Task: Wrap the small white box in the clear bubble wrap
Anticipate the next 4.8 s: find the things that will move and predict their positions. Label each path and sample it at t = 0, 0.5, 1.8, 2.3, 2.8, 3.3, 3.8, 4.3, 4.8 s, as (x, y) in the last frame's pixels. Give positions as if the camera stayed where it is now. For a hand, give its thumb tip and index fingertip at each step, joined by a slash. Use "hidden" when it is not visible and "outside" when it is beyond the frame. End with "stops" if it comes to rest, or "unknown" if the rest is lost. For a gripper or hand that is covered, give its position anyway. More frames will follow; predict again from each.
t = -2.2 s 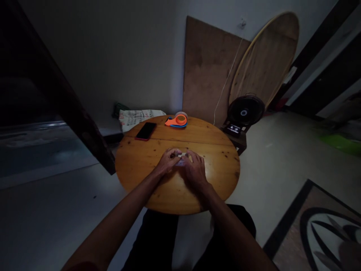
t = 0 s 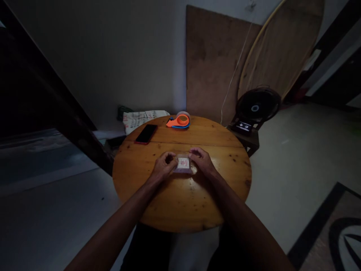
right hand: (189, 155)/(189, 151) (184, 151)/(182, 152) (183, 161)/(180, 161) (182, 166)/(180, 163) (183, 168)/(180, 165) (188, 157)/(186, 158) (184, 166)/(181, 158) stops

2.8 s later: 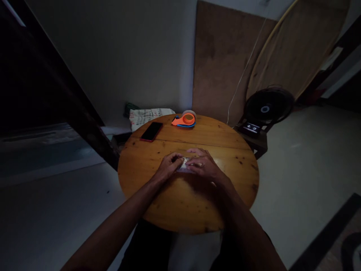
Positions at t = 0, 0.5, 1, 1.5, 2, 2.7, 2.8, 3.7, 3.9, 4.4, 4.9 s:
right hand: (188, 168)/(185, 165) (193, 157)/(191, 157) (189, 166)/(187, 157) (189, 167)/(186, 156) (189, 167)/(187, 156) (189, 168)/(187, 159) stops

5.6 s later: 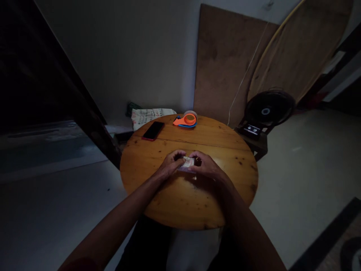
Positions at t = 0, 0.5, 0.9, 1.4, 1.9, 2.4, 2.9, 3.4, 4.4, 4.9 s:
right hand: (190, 169)/(189, 159) (190, 169)/(190, 158) (190, 167)/(188, 160) (190, 167)/(187, 160) (190, 167)/(190, 163) (190, 167)/(187, 160) (193, 161)/(191, 157) (191, 163)/(190, 158) (192, 157)/(191, 158) (188, 160)/(187, 159)

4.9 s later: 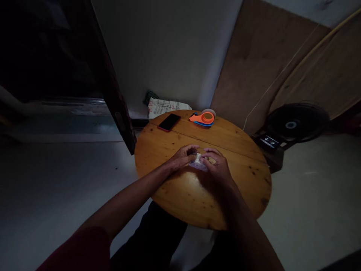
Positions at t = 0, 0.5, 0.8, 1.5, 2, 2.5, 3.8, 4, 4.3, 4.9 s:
small white box: (199, 160) (201, 161) (199, 161) (201, 162) (204, 164) (204, 161) (198, 169) (200, 170) (199, 171) (200, 164)
clear bubble wrap sheet: (198, 162) (199, 163) (199, 163) (201, 162) (207, 160) (205, 158) (201, 162) (202, 164) (203, 162) (205, 157)
left hand: (198, 158)/(200, 148) (198, 158)/(200, 149) (198, 159)/(201, 149) (202, 162)/(202, 149) (201, 172)/(204, 147) (202, 169)/(202, 144) (201, 159)/(204, 152) (202, 161)/(205, 151) (201, 160)/(203, 149) (200, 155)/(198, 146)
right hand: (202, 159)/(201, 157) (211, 153)/(208, 154) (203, 160)/(203, 154) (209, 154)/(206, 155) (220, 149)/(218, 149) (212, 155)/(212, 150) (211, 153)/(209, 153) (208, 154)/(208, 153) (214, 153)/(212, 154) (219, 152)/(217, 153)

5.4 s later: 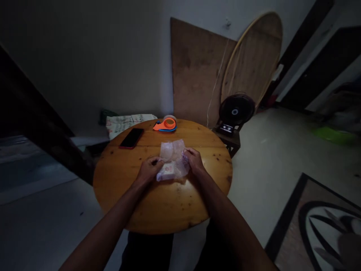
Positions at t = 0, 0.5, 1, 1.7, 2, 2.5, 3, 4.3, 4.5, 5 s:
small white box: (168, 171) (169, 168) (169, 170) (169, 170) (169, 170) (169, 170) (169, 170) (174, 167) (179, 166) (181, 165)
clear bubble wrap sheet: (173, 160) (169, 159) (172, 160) (169, 165) (167, 170) (166, 168) (167, 170) (164, 172) (164, 172) (168, 172)
left hand: (164, 162)/(164, 164) (152, 159)/(150, 157) (164, 164)/(164, 155) (165, 208)/(166, 209) (165, 210)/(167, 210) (169, 197)/(171, 198) (175, 199)/(172, 193) (177, 203)/(175, 191) (178, 204)/(176, 190) (175, 188)/(177, 180)
right hand: (184, 151)/(183, 153) (188, 152)/(187, 151) (189, 153)/(187, 150) (189, 153)/(187, 150) (189, 154)/(188, 150) (190, 155)/(189, 148) (189, 154)/(188, 153) (176, 174)/(177, 166) (180, 172)/(181, 164) (183, 170)/(182, 164)

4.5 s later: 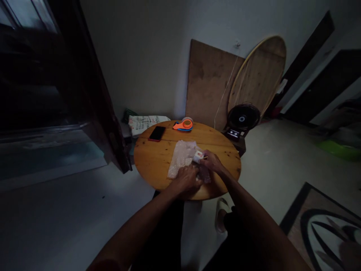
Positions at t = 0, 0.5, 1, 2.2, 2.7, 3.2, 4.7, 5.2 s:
small white box: (199, 157) (200, 156) hidden (222, 158) (222, 158) (222, 158) (219, 160) (208, 156)
left hand: (202, 181)/(199, 173) (199, 170)/(199, 166) (200, 174)/(201, 163) (194, 168)/(192, 154) (189, 168)/(185, 154) unknown

